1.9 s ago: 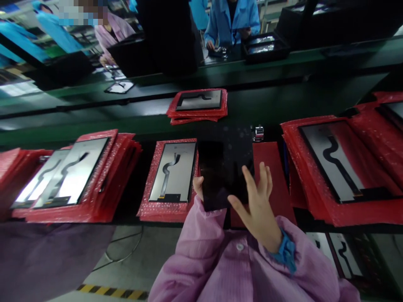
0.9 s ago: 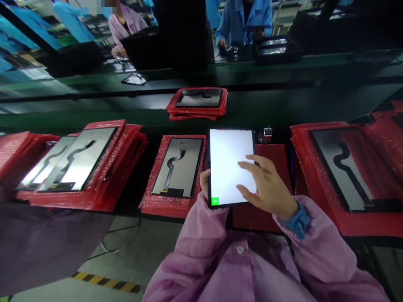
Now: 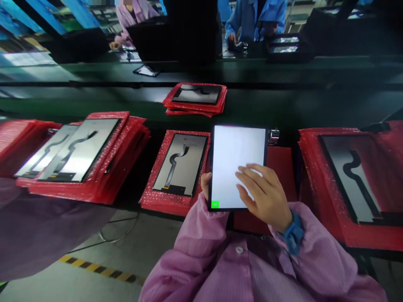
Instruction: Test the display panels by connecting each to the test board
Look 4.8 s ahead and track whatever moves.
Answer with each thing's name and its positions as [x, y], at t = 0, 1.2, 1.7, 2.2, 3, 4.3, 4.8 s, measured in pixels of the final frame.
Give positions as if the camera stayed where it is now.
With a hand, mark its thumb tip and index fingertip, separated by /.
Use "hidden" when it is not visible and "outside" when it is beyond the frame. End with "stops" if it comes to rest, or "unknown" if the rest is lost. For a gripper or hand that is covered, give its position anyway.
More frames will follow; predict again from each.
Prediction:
clear protective film: hidden [249, 153] [241, 151] [234, 158] [246, 154] hidden hidden
left hand: [210, 170]/[226, 165] [209, 173]/[217, 166] unknown
right hand: [237, 183]/[231, 173] [276, 130]/[272, 132] [267, 158]/[268, 162] [269, 171]/[275, 176] [261, 134]/[263, 139] unknown

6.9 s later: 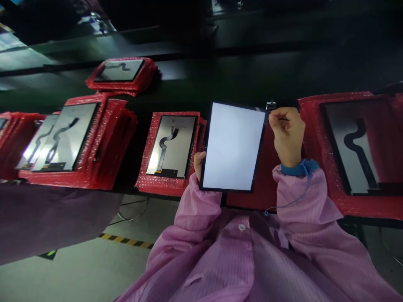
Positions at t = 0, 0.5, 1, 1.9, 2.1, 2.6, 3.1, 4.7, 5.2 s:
display panel with black ribbon cable: [234, 147] [233, 146] [232, 145] [227, 144] [226, 144] [229, 146] [228, 147] [244, 154] [252, 158]
clear protective film: [242, 147] [226, 174] [223, 143] [261, 155] [256, 164] [252, 165] [251, 160] hidden hidden
right hand: [272, 117]/[270, 118] [267, 196]/[263, 206] [214, 93]/[224, 104] [270, 117]/[278, 126] [273, 108]/[281, 120] [273, 106]/[278, 121] [278, 115]/[276, 123] [258, 146]/[246, 122] [266, 145]/[246, 128]

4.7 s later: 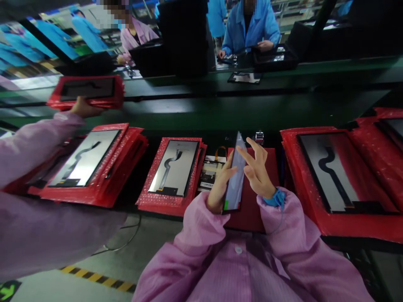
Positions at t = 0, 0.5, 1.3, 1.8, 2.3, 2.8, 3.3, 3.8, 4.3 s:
display panel with black ribbon cable: [236, 174] [242, 177] [257, 182] [252, 180] stops
orange test board flex cable: [220, 151] [220, 151] [220, 151] [220, 151] [228, 160] [229, 166] [226, 165] [220, 147] [220, 147]
left hand: [235, 167]/[238, 157] [216, 189]/[219, 183] [227, 199]/[228, 184] [223, 197]/[228, 181] [224, 158]/[227, 157] [228, 167]/[226, 173] [223, 161]/[224, 165] [244, 207]/[238, 186] [240, 203]/[213, 177]
right hand: [246, 167]/[236, 148] [251, 166]/[237, 153] [264, 176]/[266, 157] [271, 183]/[276, 164] [232, 164]/[231, 169] [231, 171]/[231, 176] [230, 168]/[232, 173] [267, 149]/[263, 150] [276, 140]/[280, 141]

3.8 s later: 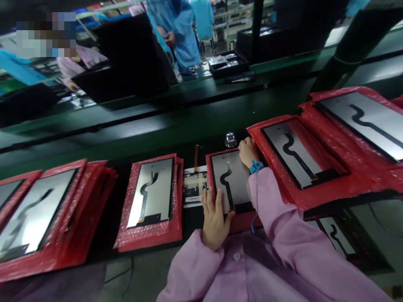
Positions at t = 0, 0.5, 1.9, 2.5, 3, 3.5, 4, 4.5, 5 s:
display panel with black ribbon cable: [233, 180] [231, 180] [145, 189] stops
display panel with black ribbon cable: [300, 152] [300, 152] [300, 152] [300, 152] [278, 184] [234, 187] [236, 180] stops
red bubble-wrap sleeve: [234, 191] [230, 189] [145, 199] stops
red bubble-wrap sleeve: [302, 161] [302, 161] [302, 161] [300, 162] [277, 195] [235, 198] [236, 189] [234, 185] [234, 185]
orange test board flex cable: [196, 157] [196, 157] [196, 157] [196, 157] [196, 157] [196, 157] [196, 157] [190, 159] [190, 151]
left hand: [232, 208]/[221, 190] [228, 206]/[194, 189] [203, 197]/[205, 189] [246, 205]/[248, 201] [263, 198]/[260, 190] [229, 200]/[224, 191] [201, 173]/[200, 168] [195, 160]/[186, 149] [191, 152]/[194, 156]
right hand: [240, 147]/[237, 149] [240, 138]/[245, 138] [227, 151]/[230, 134] [293, 196]/[299, 190] [253, 232]/[239, 227] [248, 214]/[251, 192] [246, 208]/[247, 189] [226, 183]/[225, 162] [226, 183]/[225, 162]

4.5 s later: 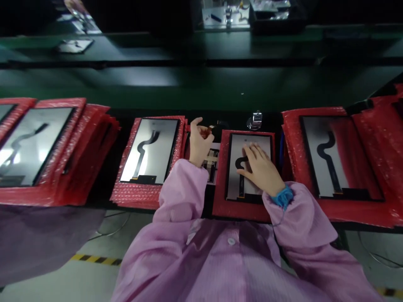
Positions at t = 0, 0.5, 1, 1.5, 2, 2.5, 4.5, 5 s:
orange test board flex cable: [205, 132] [208, 122] [216, 134] [230, 153] [230, 154] [230, 154] [195, 150] [195, 150]
left hand: [210, 134]/[202, 119] [210, 123]/[212, 130] [219, 131]/[221, 136] [228, 154]/[228, 160] [229, 157]/[228, 163] [230, 157]/[229, 162] [213, 176]/[210, 166] [212, 178]/[207, 170]
right hand: [237, 169]/[243, 145] [238, 170]/[243, 147] [236, 163]/[251, 137] [234, 160]/[237, 166] stops

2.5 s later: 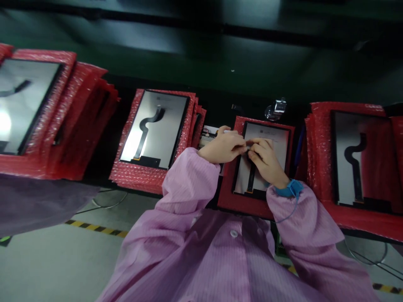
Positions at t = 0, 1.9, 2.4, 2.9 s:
orange test board flex cable: [246, 145] [215, 133] stops
left hand: [244, 149]/[241, 153] [222, 166]/[220, 155] [220, 168]/[216, 159] [221, 177]/[221, 173]

